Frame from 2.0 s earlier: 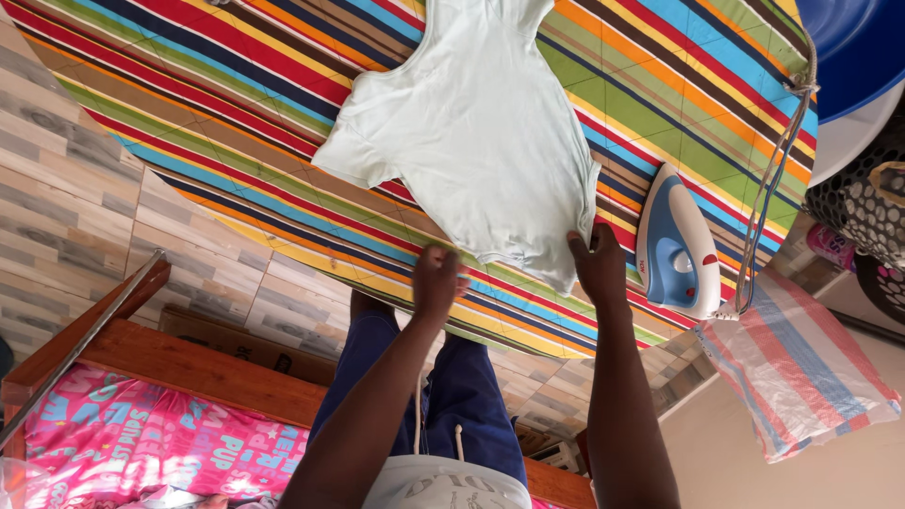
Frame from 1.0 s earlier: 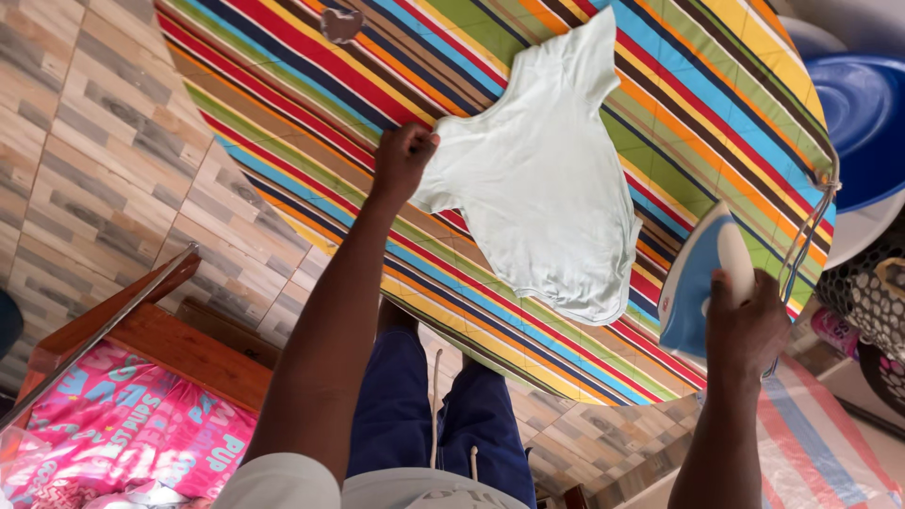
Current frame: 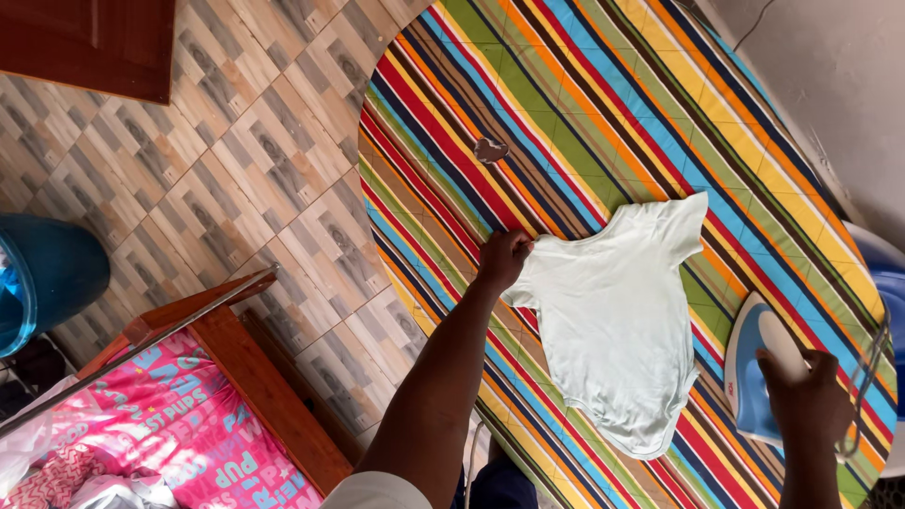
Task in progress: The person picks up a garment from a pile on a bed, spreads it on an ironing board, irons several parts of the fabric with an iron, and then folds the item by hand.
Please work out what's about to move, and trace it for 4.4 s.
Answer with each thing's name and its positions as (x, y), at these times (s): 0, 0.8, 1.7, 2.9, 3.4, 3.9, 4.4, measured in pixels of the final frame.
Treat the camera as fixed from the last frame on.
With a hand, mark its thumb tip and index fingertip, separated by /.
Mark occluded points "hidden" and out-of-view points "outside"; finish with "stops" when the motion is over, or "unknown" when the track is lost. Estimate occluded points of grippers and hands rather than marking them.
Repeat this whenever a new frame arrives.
blue and white iron: (768, 370) (757, 309) (693, 278) (690, 289) (749, 269) (632, 369) (663, 317)
right hand: (758, 355)/(808, 365) (746, 295)/(797, 287) (680, 268)/(728, 261) (672, 284)/(719, 267) (722, 258)/(775, 250) (606, 366)/(643, 352) (646, 317)/(687, 316)

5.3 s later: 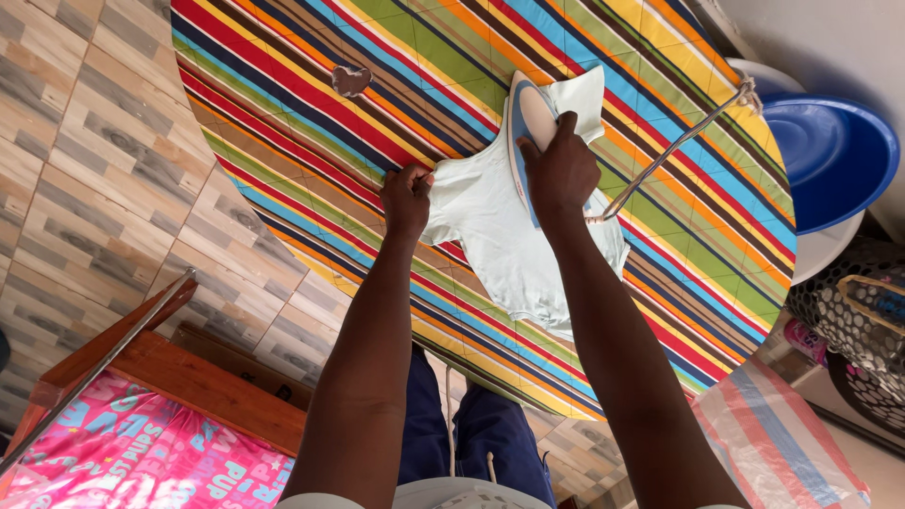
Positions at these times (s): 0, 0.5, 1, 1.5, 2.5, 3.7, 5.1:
pale mint baby onesie: (516, 212) (512, 215) (520, 200) (531, 192) (508, 194) (517, 199) (528, 179)
blue and white iron: (537, 146) (539, 197) (541, 245) (485, 190) (441, 202) (495, 253) (428, 262)
left hand: (432, 177)/(428, 181) (431, 177)/(427, 183) (430, 175)/(426, 183) (426, 221)/(410, 209) (405, 214)/(391, 204) (408, 227)/(397, 228) (353, 251)/(343, 237)
right hand: (516, 145)/(560, 122) (524, 200)/(558, 173) (522, 257)/(551, 233) (464, 208)/(487, 167) (424, 215)/(449, 181) (480, 256)/(511, 235) (407, 250)/(437, 228)

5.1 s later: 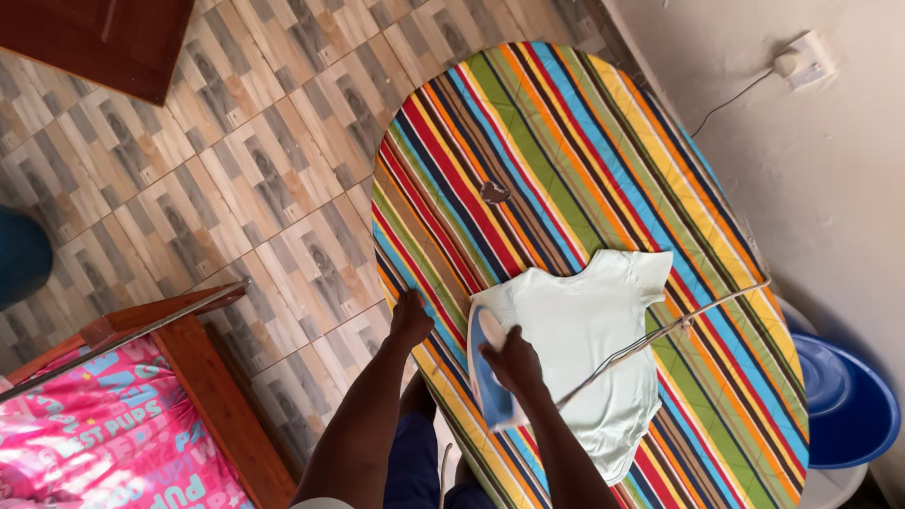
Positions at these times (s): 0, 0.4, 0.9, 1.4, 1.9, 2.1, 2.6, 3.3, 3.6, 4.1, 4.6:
blue and white iron: (493, 365) (589, 393) (568, 365) (555, 364) (578, 382) (582, 371) (646, 338) (622, 394) (629, 368) (656, 356) (619, 400)
left hand: (424, 317)/(420, 301) (451, 330)/(415, 294) (455, 333)/(409, 290) (457, 324)/(411, 281) (520, 327)/(465, 296) (544, 328)/(476, 304) (540, 324)/(475, 307) (532, 322)/(477, 308) stops
right hand: (481, 348)/(510, 338) (568, 397)/(599, 383) (551, 368)/(582, 357) (538, 370)/(569, 350) (566, 378)/(598, 376) (567, 373)/(599, 365) (632, 336)/(668, 331) (602, 395)/(634, 388) (612, 366)/(646, 363) (640, 350)/(681, 346) (591, 406)/(619, 382)

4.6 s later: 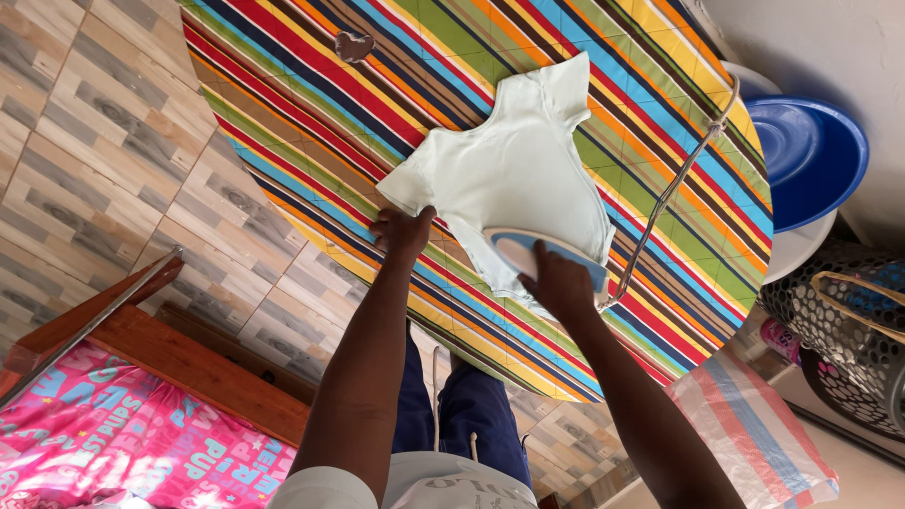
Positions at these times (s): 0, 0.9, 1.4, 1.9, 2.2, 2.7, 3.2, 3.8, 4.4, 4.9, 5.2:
blue and white iron: (544, 260) (491, 233) (502, 246) (493, 231) (481, 217) (561, 204) (551, 222) (503, 213) (574, 180) (543, 230) (488, 214)
left hand: (434, 212)/(381, 220) (423, 221)/(389, 212) (422, 216)/(402, 209) (423, 236)/(420, 232) (431, 234)/(431, 237) (442, 226)/(429, 232) (440, 220)/(433, 223) (441, 214)/(437, 215) (443, 202)/(436, 212) (446, 202)/(445, 203) (430, 190)/(436, 191)
right hand: (518, 277)/(541, 242) (466, 245)/(498, 216) (481, 254)/(514, 237) (466, 237)/(497, 217) (456, 223)/(487, 201) (538, 197)/(576, 187) (532, 219)/(566, 199) (480, 218)/(514, 188) (556, 179)/(596, 161) (516, 234)/(551, 204) (465, 220)/(501, 192)

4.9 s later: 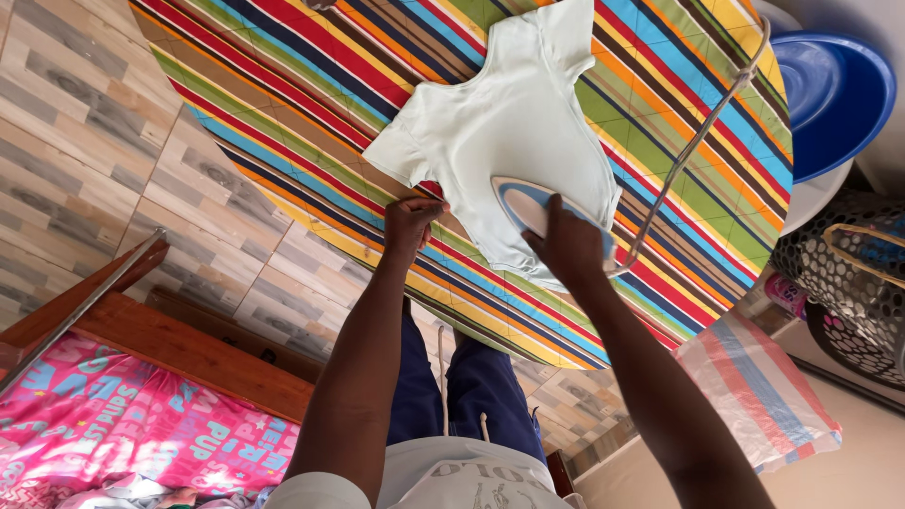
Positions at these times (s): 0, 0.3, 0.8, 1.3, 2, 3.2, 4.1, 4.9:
pale mint baby onesie: (509, 146) (509, 146) (528, 150) (540, 154) (559, 156) (557, 145) (579, 127) (601, 110)
blue and white iron: (549, 222) (489, 211) (565, 267) (607, 264) (721, 230) (745, 196) stops
left hand: (444, 205)/(443, 205) (425, 194)/(432, 194) (460, 190)/(457, 193) (452, 192)/(450, 193) (457, 186)/(456, 187) (458, 184)/(457, 185) (438, 125)/(434, 125) outside
right hand: (521, 233)/(555, 196) (465, 223)/(501, 190) (541, 274)/(572, 255) (600, 262)/(636, 254) (713, 218)/(767, 206) (618, 252)/(619, 255) (629, 159)/(648, 146) (626, 165)/(639, 156)

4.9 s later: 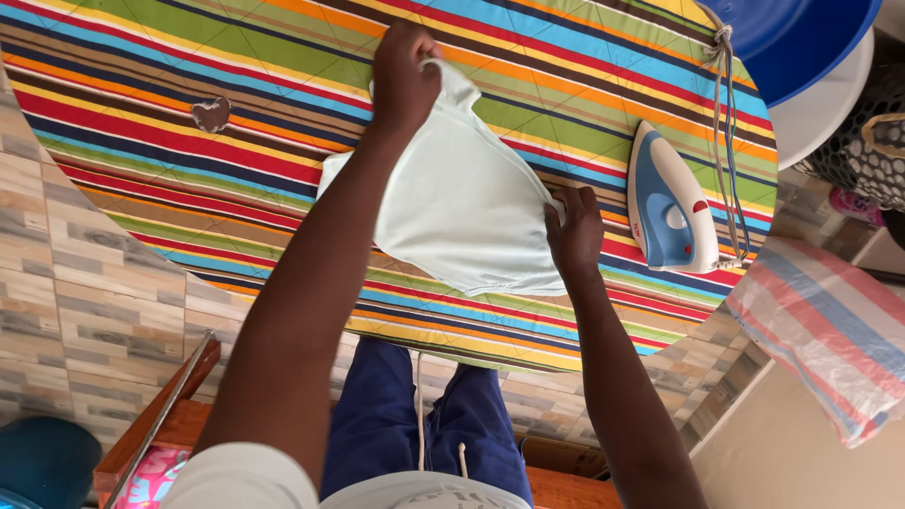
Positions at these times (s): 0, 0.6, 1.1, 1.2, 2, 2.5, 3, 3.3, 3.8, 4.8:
pale mint baby onesie: (455, 195) (443, 204) (440, 199) (442, 200) (451, 204) (475, 160) (477, 163) (474, 166) (477, 154) (454, 126)
left hand: (429, 67)/(426, 59) (363, 176)/(366, 164) (353, 178)/(365, 166) (353, 175)/(361, 158) (395, 127)/(399, 94) (371, 92)/(347, 49) (362, 200)/(349, 208) (350, 173)/(337, 159) (380, 92)/(379, 85) (384, 97)/(325, 37)
right hand: (547, 210)/(556, 199) (530, 247)/(532, 243) (536, 245)/(538, 233) (535, 249)/(542, 233) (525, 218)/(553, 199) (561, 180)/(587, 154) (507, 247)/(513, 234) (523, 230)/(525, 222) (544, 186)/(549, 180) (469, 155)/(504, 101)

